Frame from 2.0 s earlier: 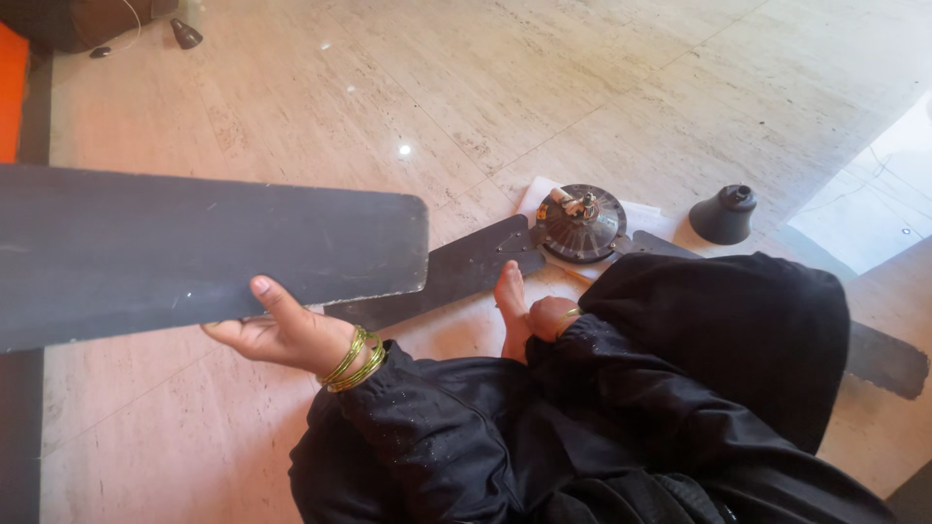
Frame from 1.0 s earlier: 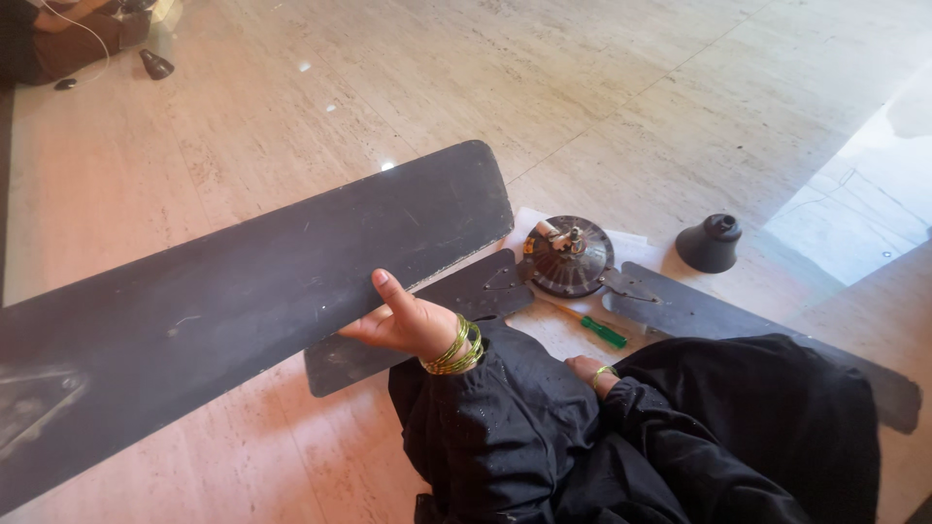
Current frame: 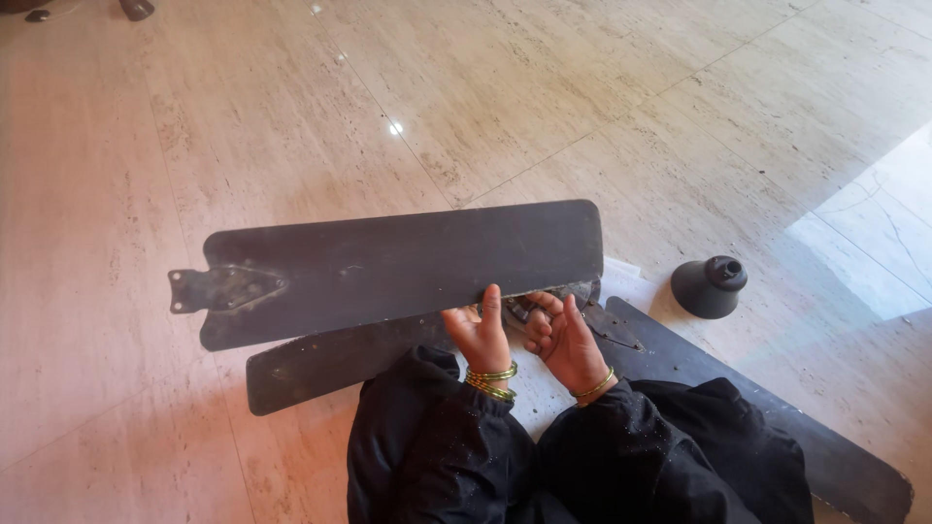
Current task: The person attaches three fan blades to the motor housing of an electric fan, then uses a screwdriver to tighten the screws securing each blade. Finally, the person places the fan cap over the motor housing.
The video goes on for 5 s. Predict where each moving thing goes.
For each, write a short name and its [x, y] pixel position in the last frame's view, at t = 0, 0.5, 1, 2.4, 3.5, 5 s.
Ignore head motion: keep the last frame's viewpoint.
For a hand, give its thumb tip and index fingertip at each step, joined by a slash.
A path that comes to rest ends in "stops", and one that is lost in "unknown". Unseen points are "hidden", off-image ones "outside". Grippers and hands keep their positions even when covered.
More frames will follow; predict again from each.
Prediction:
dark fan blade with metal bracket: [400, 271] [533, 258] [669, 252] [469, 180] [608, 129] [554, 155]
left hand: [492, 288]/[462, 275] [605, 376]/[611, 325] [460, 267]/[435, 212] [454, 258]/[444, 257] [527, 283]/[514, 252] [530, 303]/[517, 261]
right hand: [571, 295]/[530, 298] [689, 265]/[665, 275] [790, 281]/[758, 292] [503, 372]/[504, 347] [588, 229]/[583, 239] [572, 236]/[568, 246]

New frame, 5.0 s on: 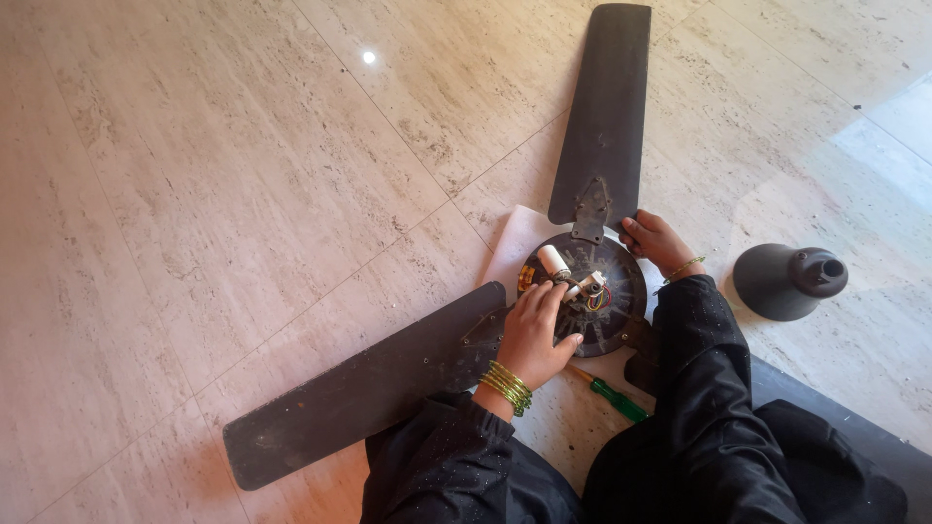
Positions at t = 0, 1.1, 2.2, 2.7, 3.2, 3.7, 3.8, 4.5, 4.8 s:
left hand: [579, 337]/[561, 283] [577, 346]/[561, 284] [575, 349]/[559, 287] [572, 337]/[552, 278] [586, 361]/[567, 294] [579, 352]/[558, 283] stops
right hand: [626, 219]/[620, 231] [621, 220]/[618, 231] [632, 209]/[621, 221] [674, 236]/[676, 224] [640, 240]/[630, 232] [610, 238]/[613, 228] stops

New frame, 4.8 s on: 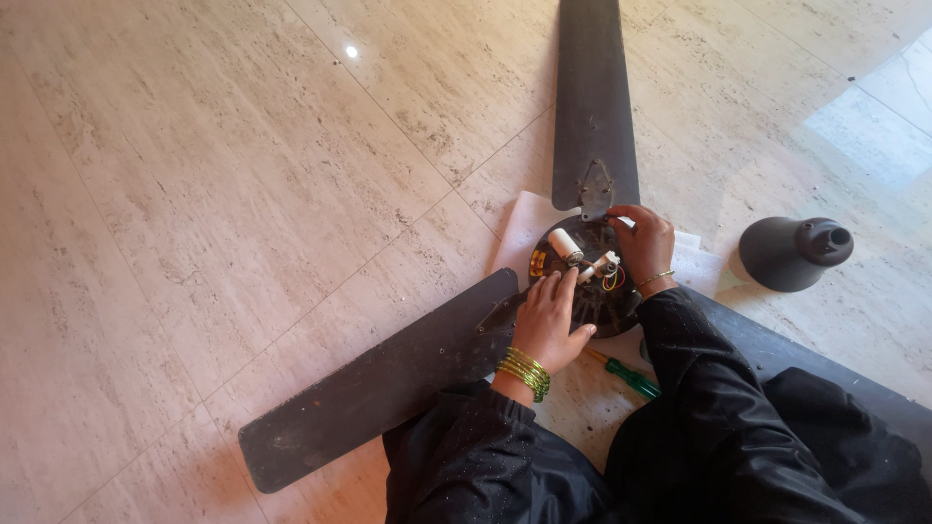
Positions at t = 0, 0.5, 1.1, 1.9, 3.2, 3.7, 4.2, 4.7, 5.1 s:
left hand: [593, 329]/[570, 266] [592, 330]/[571, 269] [592, 332]/[570, 263] [592, 333]/[570, 263] [592, 328]/[572, 259] [596, 328]/[568, 265] [611, 327]/[588, 261] [685, 429]/[677, 343] [639, 382]/[633, 326]
right hand: [611, 220]/[612, 210] [614, 218]/[610, 213] [605, 217]/[616, 217] [626, 208]/[623, 202] [637, 119]/[628, 107] [641, 161]/[643, 161] [654, 332]/[656, 324] [578, 354]/[574, 335] [626, 322]/[625, 299]

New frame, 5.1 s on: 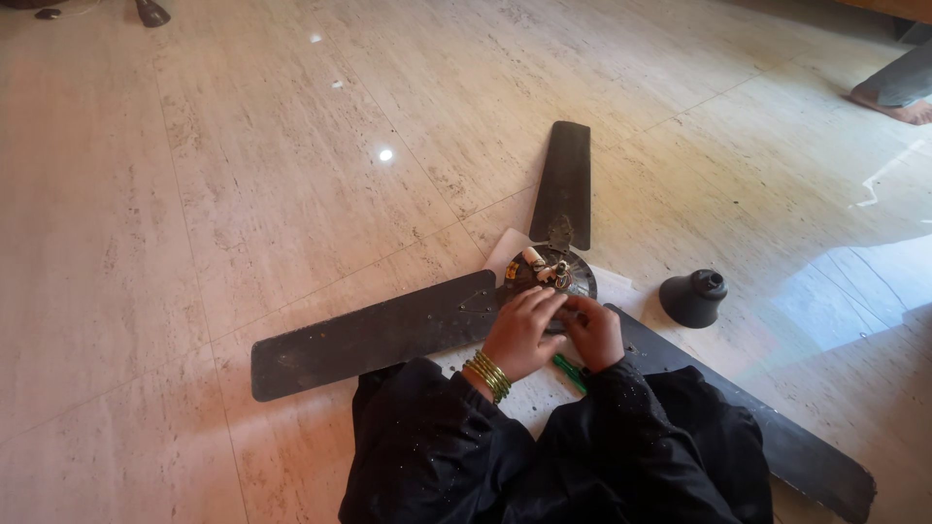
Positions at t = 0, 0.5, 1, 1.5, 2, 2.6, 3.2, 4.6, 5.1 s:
small metal screw: hidden [542, 313] [537, 311] [563, 263] [570, 249] [565, 250] [562, 251] hidden hidden
left hand: [565, 337]/[564, 292] [543, 324]/[542, 313] [541, 319]/[535, 315] [537, 314]/[534, 307] [544, 355]/[538, 320] stops
right hand: [562, 314]/[563, 299] [547, 313]/[550, 308] [543, 315]/[545, 308] [566, 267]/[565, 263] [575, 250]/[575, 244] [569, 252]/[569, 246] [566, 250]/[569, 248] [572, 249]/[569, 242] [588, 247]/[587, 242]

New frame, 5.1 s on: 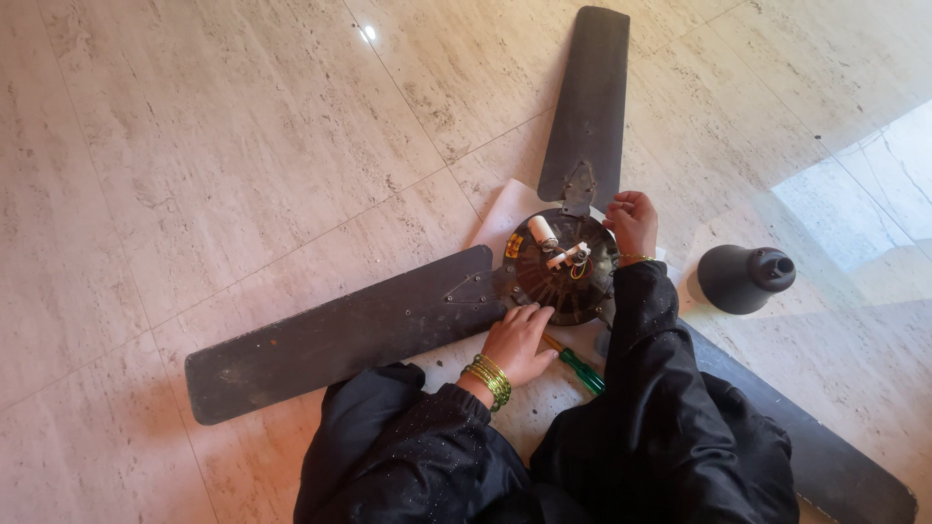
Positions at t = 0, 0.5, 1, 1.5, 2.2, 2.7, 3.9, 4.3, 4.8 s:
right hand: [615, 205]/[613, 199] [581, 203]/[581, 193] [573, 210]/[571, 201] [571, 211]/[567, 203] [571, 212]/[568, 206] [569, 207]/[571, 202] [565, 210]/[572, 209] [565, 211]/[569, 206] [563, 211]/[569, 202]

